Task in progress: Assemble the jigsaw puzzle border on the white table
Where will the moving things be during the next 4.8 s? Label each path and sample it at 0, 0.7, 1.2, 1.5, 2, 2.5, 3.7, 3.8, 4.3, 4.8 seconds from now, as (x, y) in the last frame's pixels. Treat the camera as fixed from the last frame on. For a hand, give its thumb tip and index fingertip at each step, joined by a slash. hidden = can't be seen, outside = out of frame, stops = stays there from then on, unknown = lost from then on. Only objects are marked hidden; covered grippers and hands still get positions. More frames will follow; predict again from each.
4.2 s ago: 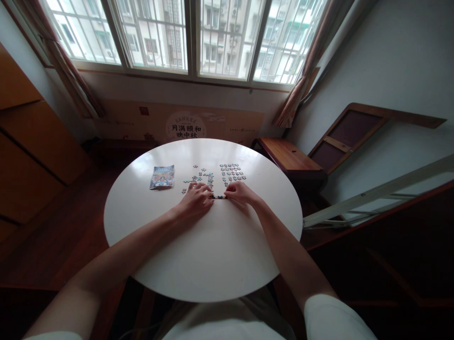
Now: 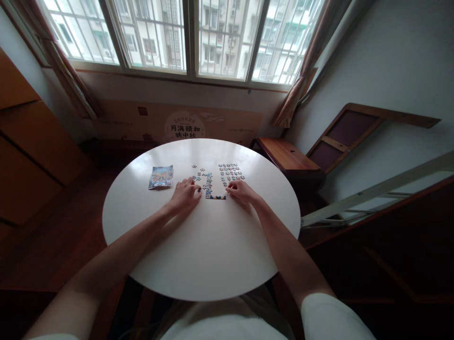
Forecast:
small dark puzzle edge piece: (199, 190) (202, 187) (212, 188) (217, 190) (226, 197) stops
left hand: (201, 192)/(201, 189) (201, 190)/(203, 190) (210, 196)/(216, 184) (209, 195)/(214, 191) (210, 202)/(215, 202) stops
right hand: (226, 190)/(228, 193) (226, 187)/(228, 190) (211, 196)/(212, 194) (218, 191)/(218, 191) (227, 197)/(226, 197) stops

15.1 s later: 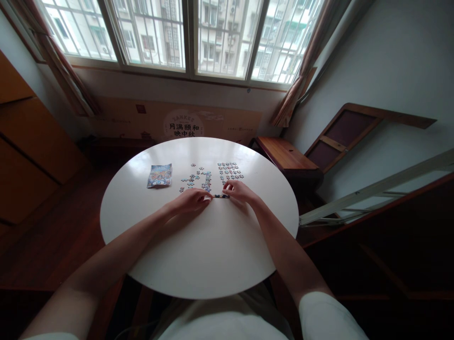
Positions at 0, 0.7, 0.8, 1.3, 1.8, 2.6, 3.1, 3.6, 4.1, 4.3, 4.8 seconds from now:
left hand: (208, 201)/(213, 200) (208, 201)/(213, 199) (208, 201)/(213, 200) (208, 201)/(213, 200) (208, 201)/(213, 200) (209, 202)/(214, 197) (206, 194)/(209, 188) (173, 171)/(172, 169) (196, 182)/(192, 178) (205, 189)/(200, 183) (205, 190)/(200, 183)

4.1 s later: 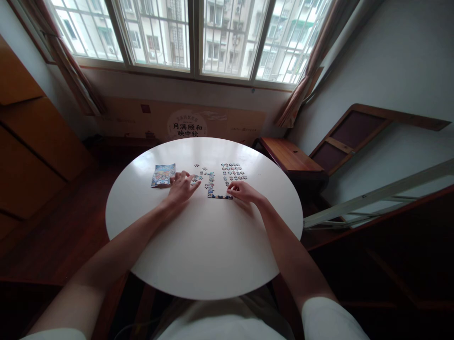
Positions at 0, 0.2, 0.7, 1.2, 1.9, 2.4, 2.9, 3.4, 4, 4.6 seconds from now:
small bluish-gray puzzle piece: (196, 165) (196, 165) (196, 165) (196, 165) (196, 165) (196, 165) (196, 165) (196, 165) (196, 169) (217, 169)
left hand: (200, 183)/(196, 177) (208, 190)/(203, 183) (208, 190)/(203, 183) (179, 175)/(180, 172) (181, 179)/(183, 177) (188, 178)/(187, 181) (186, 182)/(184, 188) (186, 180)/(183, 187) (186, 177)/(183, 185) (212, 196)/(217, 192)
right hand: (227, 192)/(228, 193) (227, 192)/(228, 193) (227, 192)/(228, 192) (227, 192)/(228, 193) (227, 192)/(227, 192) (228, 186)/(229, 187) (205, 168)/(205, 168) (195, 166)/(197, 167) (196, 169)/(197, 169) (218, 169)/(217, 168)

